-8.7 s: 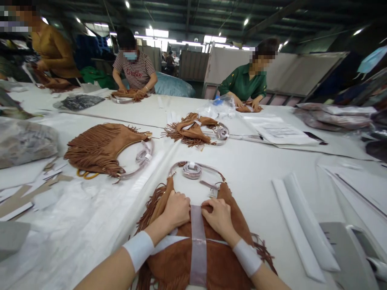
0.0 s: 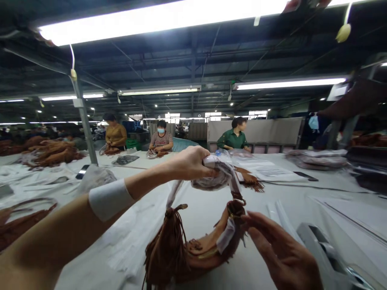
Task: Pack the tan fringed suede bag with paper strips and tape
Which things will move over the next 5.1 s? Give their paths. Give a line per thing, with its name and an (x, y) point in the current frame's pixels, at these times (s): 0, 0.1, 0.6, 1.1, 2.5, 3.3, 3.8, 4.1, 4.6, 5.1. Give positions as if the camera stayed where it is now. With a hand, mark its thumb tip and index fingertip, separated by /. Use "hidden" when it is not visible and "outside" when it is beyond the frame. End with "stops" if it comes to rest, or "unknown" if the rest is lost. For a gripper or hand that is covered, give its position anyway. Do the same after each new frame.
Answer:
tan fringed suede bag: (195, 256) (194, 259) outside (205, 284) (207, 257) (206, 236) (205, 230) stops
left hand: (217, 174)/(208, 171) (217, 181)/(208, 176) (219, 182)/(205, 180) (205, 199)/(199, 199) (201, 191)/(199, 188) (198, 244)/(201, 239) (193, 237)/(195, 230) (199, 266)/(206, 259) (202, 274)/(207, 265) (206, 281)/(210, 275)
right hand: (256, 231)/(253, 213) (266, 236)/(271, 212) outside/(261, 272) (230, 239)/(228, 246) (220, 212)/(224, 221) (235, 222)/(234, 221) (232, 288)/(222, 276) (226, 280)/(211, 266) (221, 282)/(209, 273) (221, 284)/(216, 284)

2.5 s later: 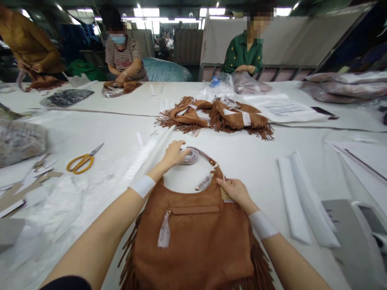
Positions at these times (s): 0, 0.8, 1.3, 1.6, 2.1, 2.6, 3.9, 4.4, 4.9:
tan fringed suede bag: (193, 230) (194, 227) (193, 226) (191, 226) (190, 228) (191, 226) hidden (232, 181) (193, 230)
left hand: (189, 152)/(185, 146) (178, 261)/(186, 236) (167, 267)/(173, 241) outside/(191, 288) outside/(193, 279) outside unknown
right hand: (217, 180)/(221, 189) (254, 231)/(248, 217) outside outside/(199, 288) outside outside unknown

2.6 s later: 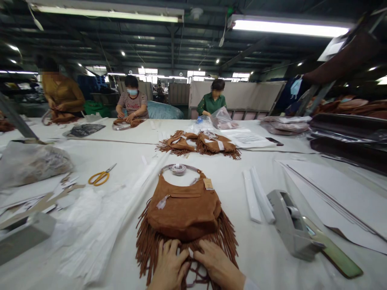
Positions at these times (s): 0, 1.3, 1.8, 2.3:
tan fringed suede bag: (184, 209) hidden (206, 177) (186, 208)

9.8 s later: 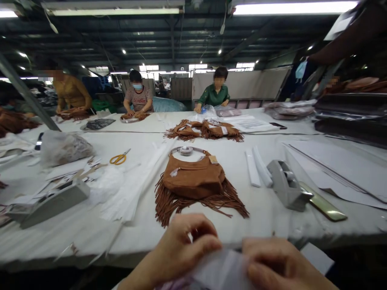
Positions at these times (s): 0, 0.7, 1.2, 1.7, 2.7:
tan fringed suede bag: (193, 179) (193, 179) (192, 177) (193, 176) (196, 169)
translucent white paper strip: (225, 270) (203, 214) (201, 214) (200, 210) hidden
left hand: (215, 235)/(211, 240) (184, 205)/(177, 198) (175, 197)/(177, 197) (177, 194)/(179, 193) (180, 192)/(184, 191)
right hand: (238, 249)/(236, 264) (202, 213)/(203, 213) (202, 209)/(201, 213) (201, 209)/(199, 213) unknown

